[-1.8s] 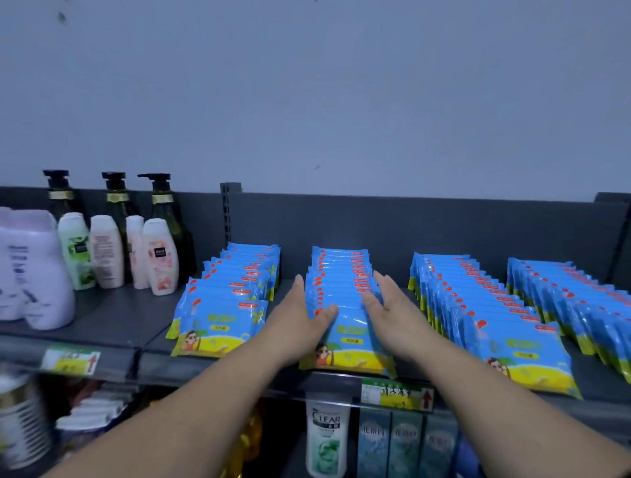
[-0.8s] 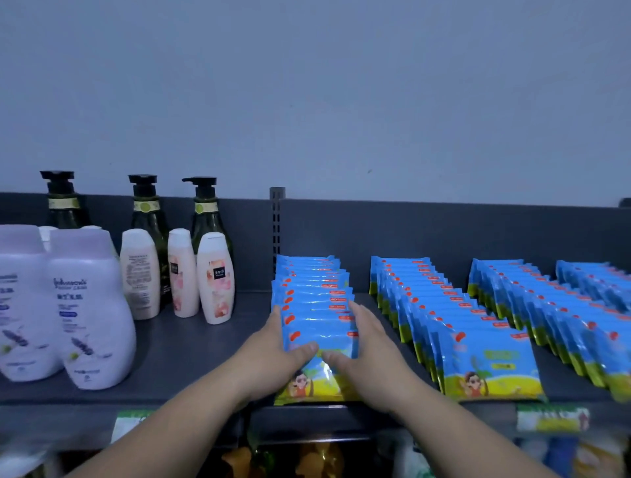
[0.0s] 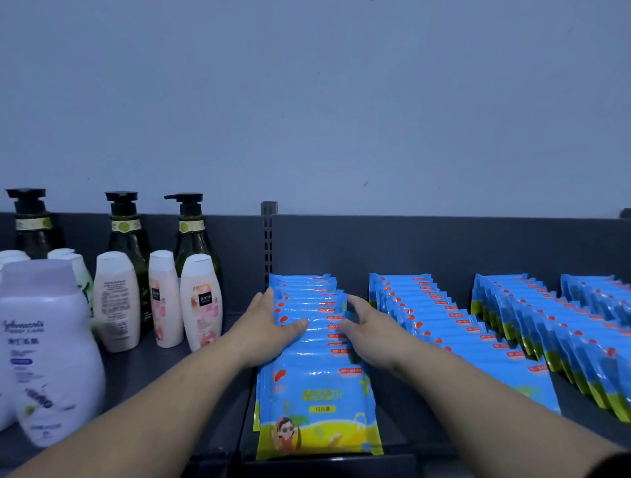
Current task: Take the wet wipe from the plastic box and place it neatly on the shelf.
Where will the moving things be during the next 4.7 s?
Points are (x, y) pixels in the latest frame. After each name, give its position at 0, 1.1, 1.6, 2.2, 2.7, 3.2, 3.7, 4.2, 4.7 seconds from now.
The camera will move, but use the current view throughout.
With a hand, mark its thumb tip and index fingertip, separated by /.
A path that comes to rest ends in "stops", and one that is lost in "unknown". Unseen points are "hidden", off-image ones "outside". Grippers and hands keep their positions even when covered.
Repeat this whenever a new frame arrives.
left hand: (309, 318)/(283, 292) (314, 307)/(289, 289) (312, 291)/(282, 272) (308, 291)/(290, 275) (310, 296)/(292, 277) (304, 300)/(292, 282) (304, 309)/(294, 289) (313, 346)/(299, 318) (316, 386)/(291, 330)
right hand: (341, 317)/(334, 303) (330, 301)/(325, 286) (322, 296)/(320, 293) (322, 286)/(321, 274) (319, 290)/(317, 274) (317, 295)/(313, 282) (330, 290)/(323, 279) (331, 338)/(334, 328) (335, 365)/(333, 326)

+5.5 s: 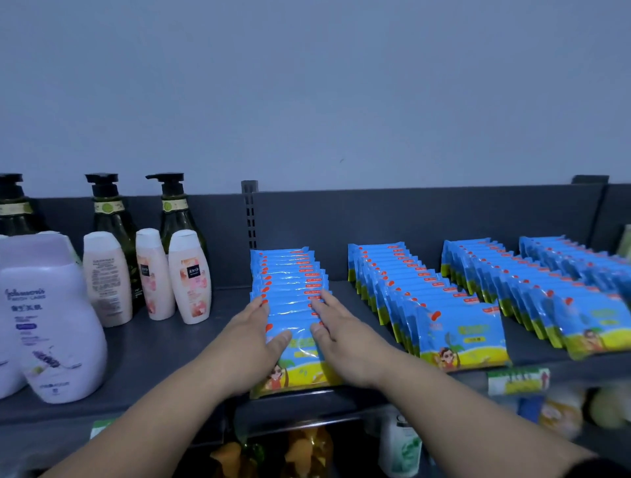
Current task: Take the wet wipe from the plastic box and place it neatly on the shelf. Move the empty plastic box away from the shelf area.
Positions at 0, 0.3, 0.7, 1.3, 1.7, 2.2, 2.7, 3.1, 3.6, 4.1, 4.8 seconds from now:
left hand: (291, 326)/(269, 294) (300, 319)/(289, 284) (453, 343)/(450, 292) outside/(604, 294) outside outside outside outside outside outside outside
right hand: (311, 321)/(311, 292) (340, 315)/(341, 280) (475, 332)/(467, 292) outside outside outside outside outside outside outside unknown

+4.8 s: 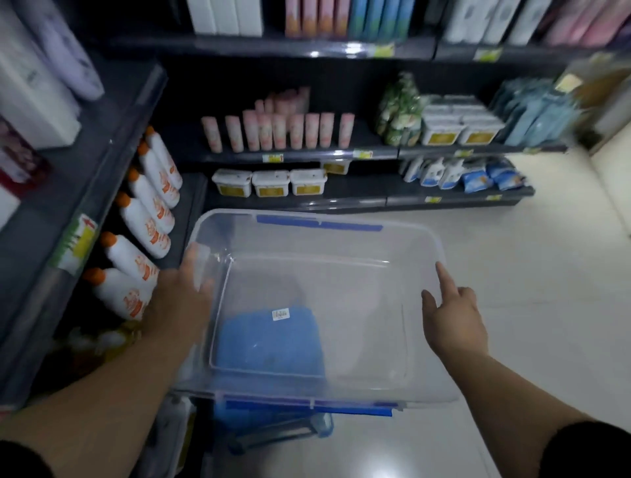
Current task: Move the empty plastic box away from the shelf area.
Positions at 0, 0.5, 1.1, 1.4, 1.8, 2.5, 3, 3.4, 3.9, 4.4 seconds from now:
clear plastic box with blue latches: (315, 310) outside outside outside outside outside outside outside outside outside
left hand: (208, 276)/(193, 241) (452, 66)/outside outside outside outside outside outside outside outside outside
right hand: (430, 287)/(443, 260) outside unknown

